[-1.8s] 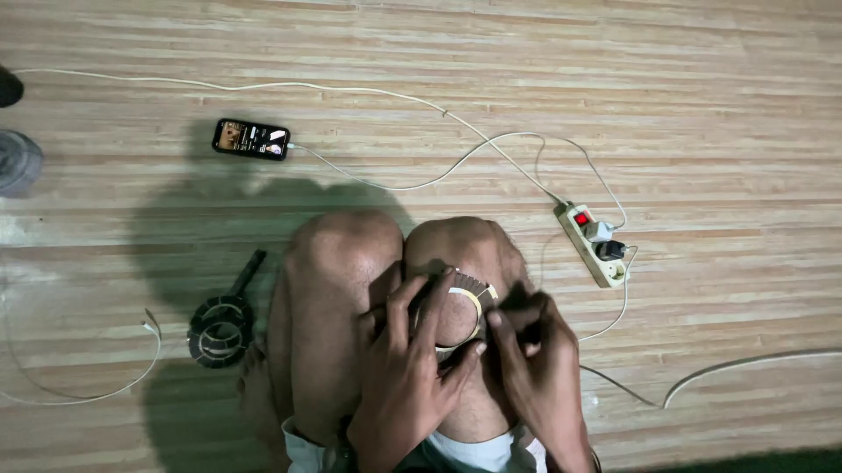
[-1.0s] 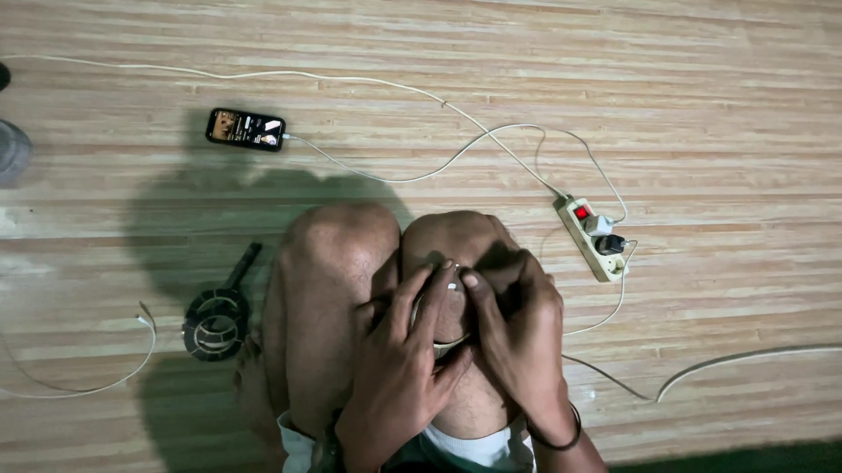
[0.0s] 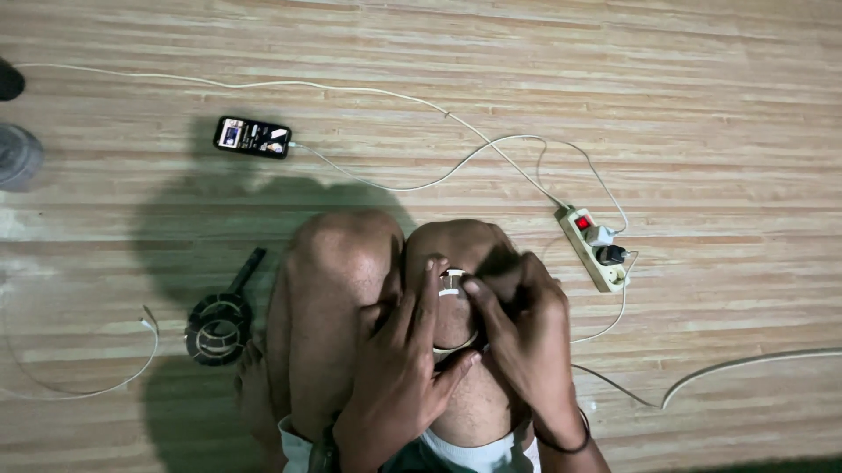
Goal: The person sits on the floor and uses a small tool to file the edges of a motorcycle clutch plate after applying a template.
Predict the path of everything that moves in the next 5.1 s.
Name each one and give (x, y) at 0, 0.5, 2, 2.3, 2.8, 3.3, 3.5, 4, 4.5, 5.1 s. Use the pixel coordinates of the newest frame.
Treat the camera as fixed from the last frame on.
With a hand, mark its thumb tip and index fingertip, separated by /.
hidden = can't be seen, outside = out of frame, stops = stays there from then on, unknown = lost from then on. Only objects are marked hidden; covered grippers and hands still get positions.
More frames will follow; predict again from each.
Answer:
small dark piece of sandpaper: (483, 281) (498, 304) (475, 276) (508, 321) (508, 320) (498, 304) (498, 302) (506, 313) (511, 316) (505, 322)
right hand: (468, 288)/(491, 304) (488, 304)/(513, 322) (461, 277)/(487, 291) (493, 319)/(517, 339) (491, 317)/(516, 335) (481, 302)/(509, 319) (482, 302)/(507, 322) (490, 310)/(513, 329) (495, 312)/(515, 328) (490, 320)/(512, 337)

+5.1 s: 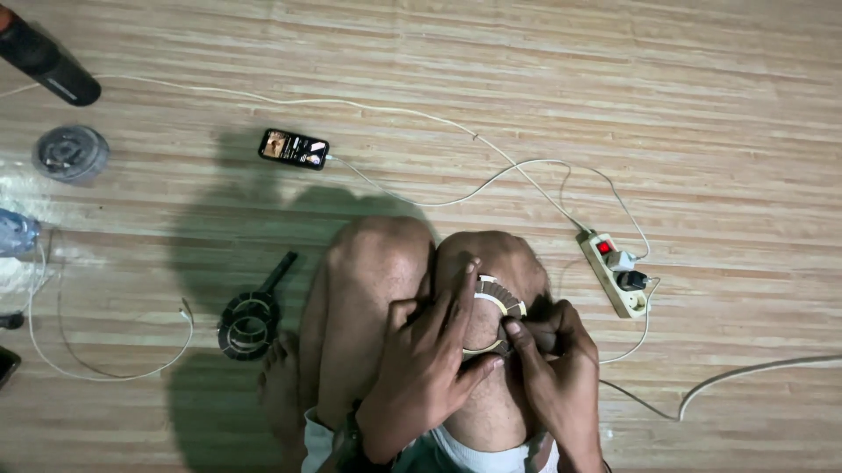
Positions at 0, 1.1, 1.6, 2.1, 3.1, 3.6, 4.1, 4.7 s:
ring-shaped clutch plate: (476, 323) (486, 353) (470, 358) (468, 359) (488, 358) (504, 354) (475, 312) (517, 317)
small dark piece of sandpaper: (528, 331) (543, 363) (523, 368) (522, 369) (555, 368) (575, 360) (571, 340) (567, 316)
left hand: (502, 359)/(472, 272) (275, 177)/(262, 137) (278, 176)/(278, 136) (284, 172)/(277, 143) (481, 398)/(464, 301) (508, 404)/(528, 327) (449, 293)/(475, 298) (534, 286)/(515, 268)
right hand: (512, 328)/(534, 346) (523, 355)/(539, 372) (508, 365)/(530, 367) (508, 356)/(528, 369) (529, 354)/(544, 362) (555, 351)/(559, 353) (563, 354)/(577, 348) (569, 332)/(581, 301)

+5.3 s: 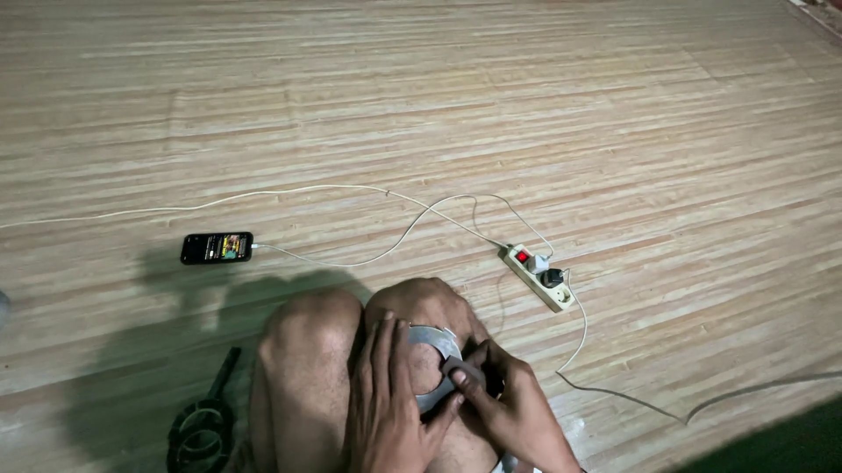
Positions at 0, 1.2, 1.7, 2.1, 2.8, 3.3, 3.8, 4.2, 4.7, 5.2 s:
ring-shaped clutch plate: (421, 368) (410, 366) (413, 369) (413, 373) (410, 375) (407, 376) (404, 379) (405, 383) stops
small dark piece of sandpaper: (463, 372) (436, 338) (468, 354) (489, 358) (464, 371) (448, 386) (444, 381) (440, 367) (431, 354) (442, 374)
left hand: (463, 399)/(400, 326) (446, 396)/(394, 327) (451, 396)/(392, 329) (452, 397)/(391, 332) (452, 400)/(380, 336) (446, 402)/(384, 336) (441, 402)/(384, 338) (441, 409)/(384, 339) stops
right hand: (459, 380)/(461, 381) (431, 343)/(448, 346) (467, 360)/(474, 362) (491, 358)/(480, 360) (475, 386)/(478, 398) (450, 391)/(457, 396) (439, 384)/(460, 401) (440, 370)/(459, 386) (431, 356)/(450, 372) (438, 378)/(457, 395)

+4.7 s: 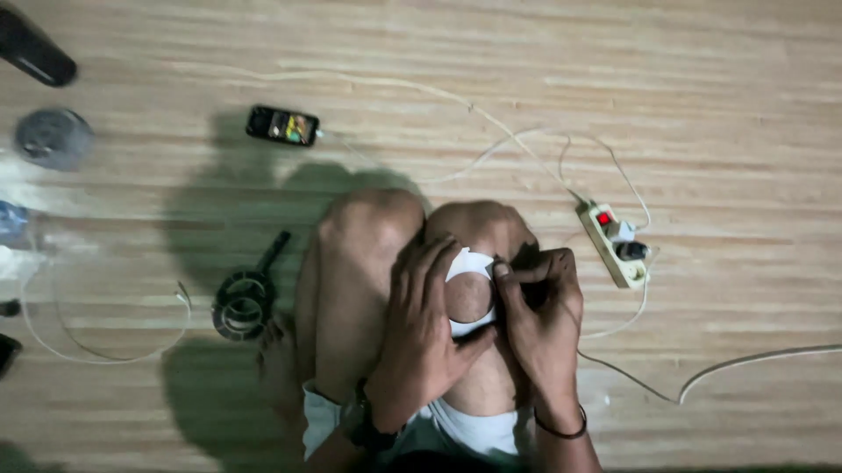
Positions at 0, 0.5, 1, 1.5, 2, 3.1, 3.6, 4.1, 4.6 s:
small dark piece of sandpaper: (501, 268) (507, 291) (507, 298) (510, 296) (510, 285) (496, 258) (497, 270) (506, 276) (508, 281)
right hand: (500, 270)/(517, 291) (502, 295)/(518, 316) (505, 303)/(517, 325) (508, 299)/(525, 323) (507, 290)/(529, 314) (493, 265)/(514, 286) (493, 277)/(509, 296) (503, 281)/(517, 297) (503, 289)/(517, 305)

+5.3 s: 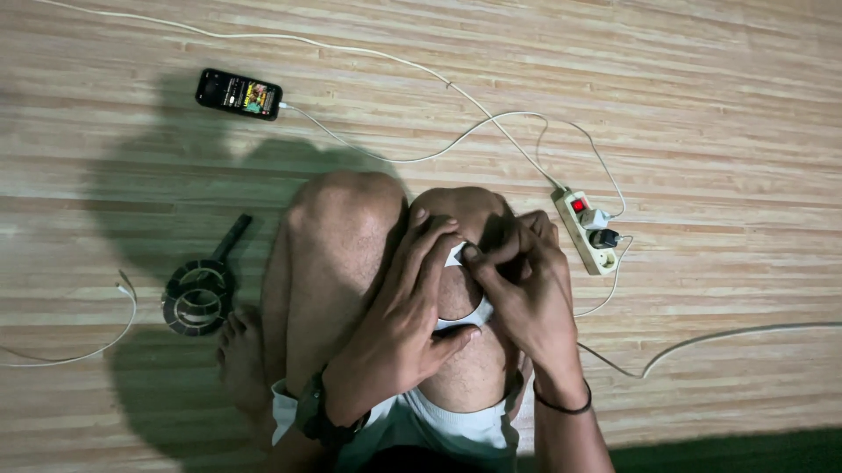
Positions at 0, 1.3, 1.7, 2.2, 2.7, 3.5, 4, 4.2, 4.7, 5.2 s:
small dark piece of sandpaper: (470, 251) (486, 304) (484, 297) (488, 300) (490, 292) (469, 252) (469, 246) (486, 286) stops
right hand: (467, 259)/(481, 272) (481, 309)/(495, 330) (477, 302)/(490, 325) (484, 304)/(497, 329) (487, 296)/(506, 323) (467, 260)/(474, 272) (468, 251)/(489, 275) (481, 289)/(500, 314) (487, 291)/(509, 318) (489, 293)/(511, 321)

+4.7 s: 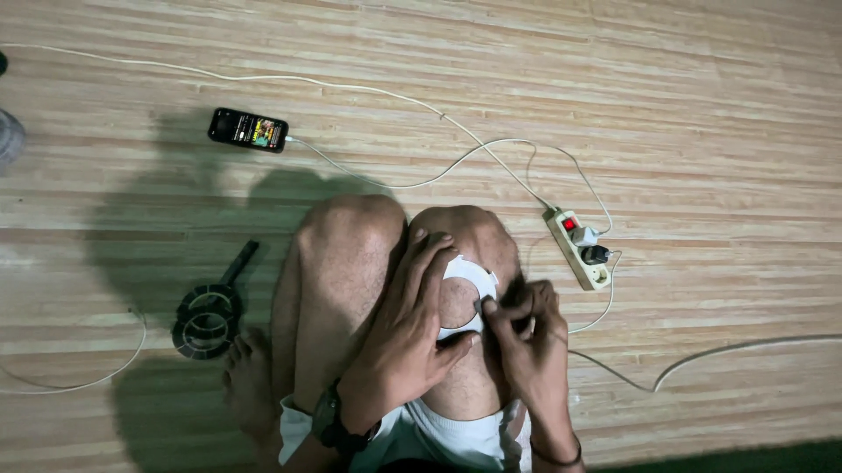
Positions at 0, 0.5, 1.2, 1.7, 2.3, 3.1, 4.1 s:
small dark piece of sandpaper: (487, 305) (488, 306) (475, 266) (467, 263) (471, 278) (453, 269) (475, 279)
right hand: (485, 307)/(507, 332) (487, 309)/(509, 335) (477, 271)/(498, 287) (463, 266)/(479, 283) (476, 279)/(503, 257) (450, 270)/(477, 232) (477, 279)/(512, 251)

